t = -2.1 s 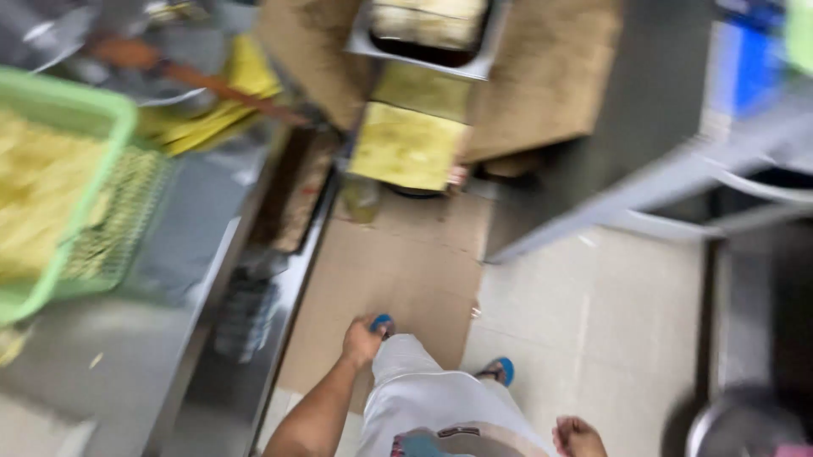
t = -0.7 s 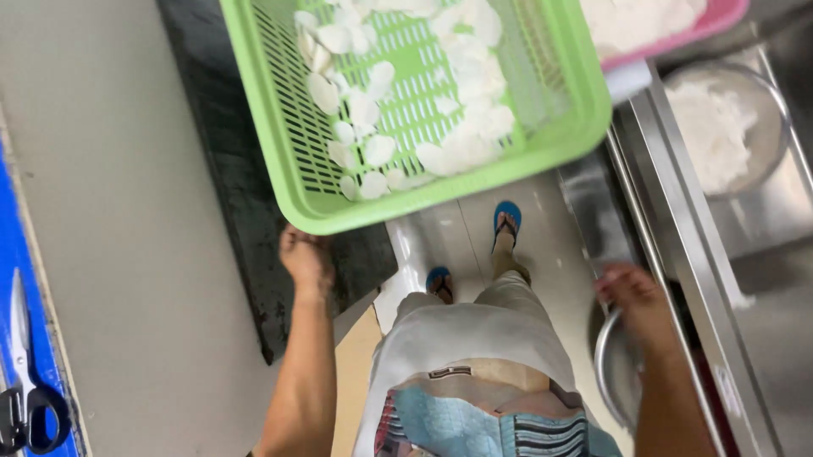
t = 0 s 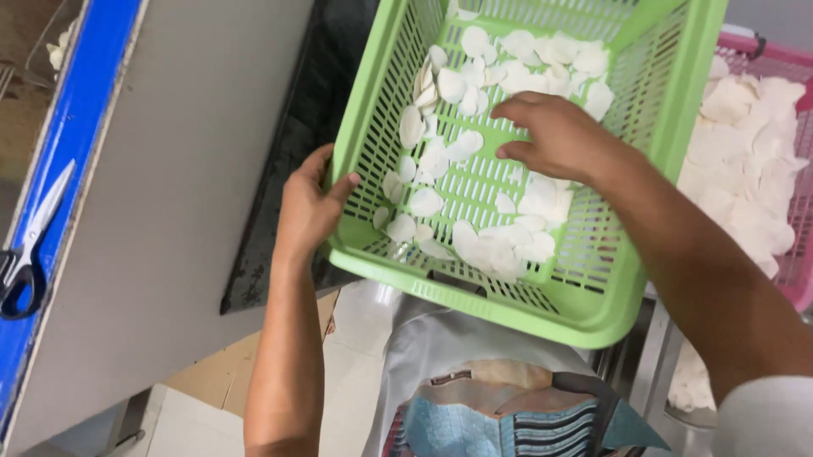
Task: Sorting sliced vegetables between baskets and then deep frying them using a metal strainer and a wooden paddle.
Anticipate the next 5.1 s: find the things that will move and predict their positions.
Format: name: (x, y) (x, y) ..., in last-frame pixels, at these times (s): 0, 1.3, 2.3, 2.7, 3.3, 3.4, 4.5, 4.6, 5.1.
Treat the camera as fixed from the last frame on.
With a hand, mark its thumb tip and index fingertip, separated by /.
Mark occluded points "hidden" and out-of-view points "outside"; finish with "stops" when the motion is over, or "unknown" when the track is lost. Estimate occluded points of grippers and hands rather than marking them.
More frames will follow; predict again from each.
stack of white vegetable slices: (422, 96) (413, 157) (603, 110) (753, 115) (696, 124) (693, 125) (658, 115) (661, 115) (683, 108)
left hand: (355, 176)/(344, 148) (352, 177)/(339, 150) (601, 110)/(602, 106) (751, 117)/(732, 102) (701, 127)/(680, 111) (696, 128)/(678, 112) (662, 120)/(640, 109) (663, 119)/(645, 107) (687, 111)/(667, 100)
right hand: (497, 156)/(489, 116) (408, 171)/(414, 130) (644, 112)/(644, 96) (804, 157)/outside outside/(809, 141) outside (783, 109)/outside (790, 99)/(805, 99) (716, 150)/(712, 145)

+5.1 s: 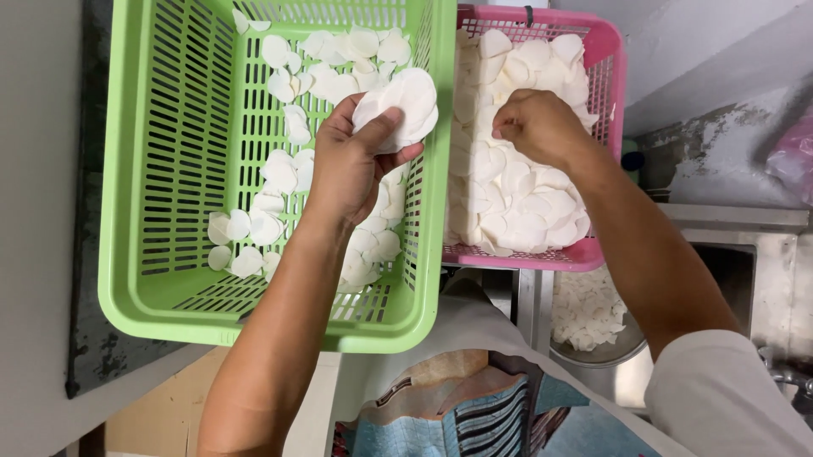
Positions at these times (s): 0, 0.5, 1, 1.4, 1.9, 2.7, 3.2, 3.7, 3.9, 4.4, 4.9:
stack of white vegetable slices: (398, 109) (474, 114) (461, 102) (460, 109) (496, 127) (487, 118) (504, 127) (493, 131) (506, 137) (527, 120) hidden
left hand: (397, 113)/(389, 101) (478, 119)/(469, 98) (465, 107)/(450, 85) (465, 116)/(444, 87) (509, 130)/(490, 106) (502, 126)/(504, 102) (514, 130)/(516, 113) (501, 133)/(504, 116) (516, 141)/(502, 120) (531, 132)/(502, 137) (433, 109)/(425, 100)
right hand: (498, 126)/(497, 121) (507, 113)/(518, 107) (523, 126)/(529, 98) (471, 196)/(466, 195) (523, 137)/(524, 125) (547, 120)/(562, 115) (533, 137)/(533, 143) (561, 132)/(563, 136) (563, 132)/(565, 130) (589, 113)/(593, 139) (572, 160)/(571, 167)

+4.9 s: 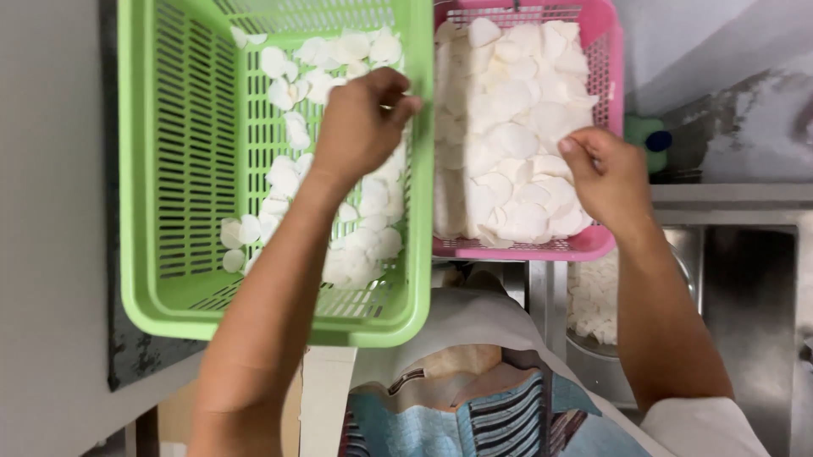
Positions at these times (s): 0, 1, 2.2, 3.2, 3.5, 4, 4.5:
small clump of white vegetable slices: (260, 226) (263, 229) (488, 192) hidden hidden hidden hidden
small bunch of white vegetable slices: hidden (348, 257) (348, 257) (348, 257) (348, 257) (360, 258) (367, 258)
left hand: (411, 104)/(403, 95) (268, 246)/(279, 227) (476, 170)/(478, 160) (402, 145)/(411, 136) (340, 233)/(336, 212) (362, 277)/(347, 265) (378, 266)/(369, 258)
right hand: (564, 143)/(564, 150) (529, 219)/(520, 215) (527, 146)/(517, 176) (620, 234)/(622, 233) (627, 292)/(642, 282) (571, 286)/(582, 271) (579, 272)/(574, 269)

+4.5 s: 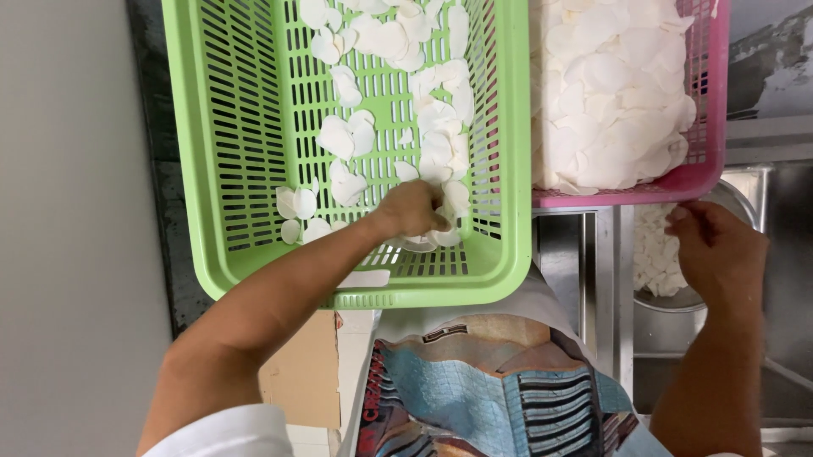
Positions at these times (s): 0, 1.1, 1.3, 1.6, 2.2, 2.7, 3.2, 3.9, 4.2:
small bunch of white vegetable slices: (434, 221) (563, 65) (616, 46) (617, 34) (588, 47) (610, 53) (622, 43) (624, 46) hidden
left hand: (449, 228)/(436, 221) (560, 52)/(562, 42) (608, 34)/(610, 17) (608, 24)/(605, 9) (591, 38)/(591, 30) (613, 39)/(603, 24) (623, 50)/(625, 45) (644, 40)/(615, 18) (606, 18)/outside
right hand: (680, 217)/(671, 215) (679, 41)/(666, 60) (651, 61)/(644, 57) (659, 43)/(673, 36) (585, 62)/(607, 47) (644, 52)/(641, 57) (652, 43)/(650, 42) (733, 66)/(741, 51) (603, 93)/(608, 66)

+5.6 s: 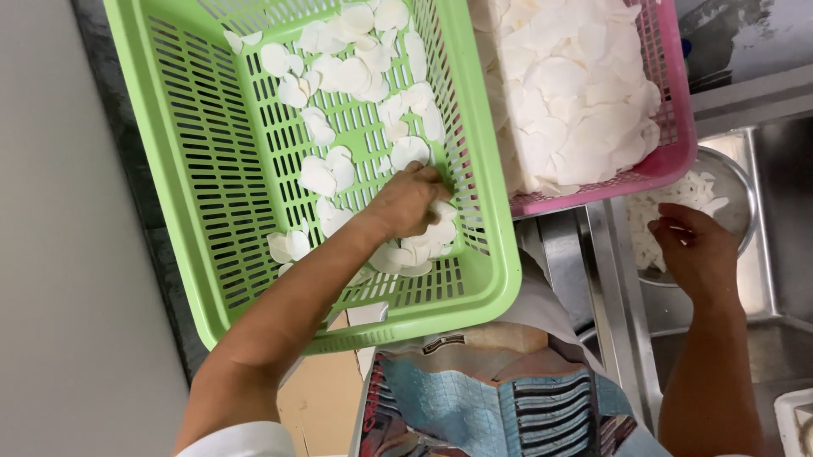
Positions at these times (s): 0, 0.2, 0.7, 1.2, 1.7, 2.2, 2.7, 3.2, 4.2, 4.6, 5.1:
few white vegetable slices: (438, 208) (442, 200) (531, 119) (559, 58) hidden hidden hidden hidden hidden hidden hidden
handful of white vegetable slices: hidden hidden hidden hidden (427, 203) (430, 204) (430, 209) (430, 211) (533, 89) (530, 28) (532, 11)
left hand: (436, 224)/(450, 201) (441, 205)/(444, 200) (520, 112)/(523, 98) (560, 47)/(540, 48) (436, 61)/(426, 72) (408, 216)/(449, 173) (405, 215)/(447, 187) (402, 217)/(447, 185) (538, 91)/(529, 54) (538, 17)/(532, 5) outside
right hand: (656, 227)/(661, 210) (675, 213)/(682, 196) (536, 129)/(562, 93) (609, 38)/outside (597, 7)/outside (596, 113)/(597, 103) (608, 163)/(613, 150) (588, 180)/(594, 167) (548, 71)/(547, 36) outside (642, 8)/outside

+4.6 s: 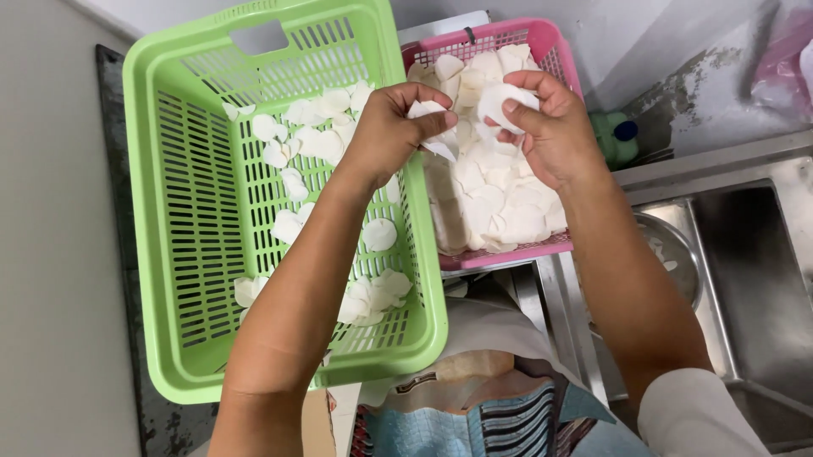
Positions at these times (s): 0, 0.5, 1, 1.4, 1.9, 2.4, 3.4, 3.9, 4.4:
handful of white vegetable slices: (434, 129) (441, 116) (469, 120) (495, 114) (482, 112) (519, 132) (537, 179) hidden hidden
left hand: (455, 118)/(449, 109) (447, 102)/(449, 94) (463, 111)/(466, 93) (490, 100)/(486, 87) (471, 110)/(472, 94) (513, 130)/(518, 118) (530, 149)/(530, 86) (351, 228)/(352, 215) (387, 313)/(410, 265)
right hand: (502, 107)/(507, 83) (548, 111)/(519, 75) (511, 176)/(516, 177) (500, 134)/(503, 145) (563, 132)/(560, 134) (633, 193)/(634, 179) (541, 142)/(523, 156) (667, 264)/(670, 257) (579, 284)/(581, 271)

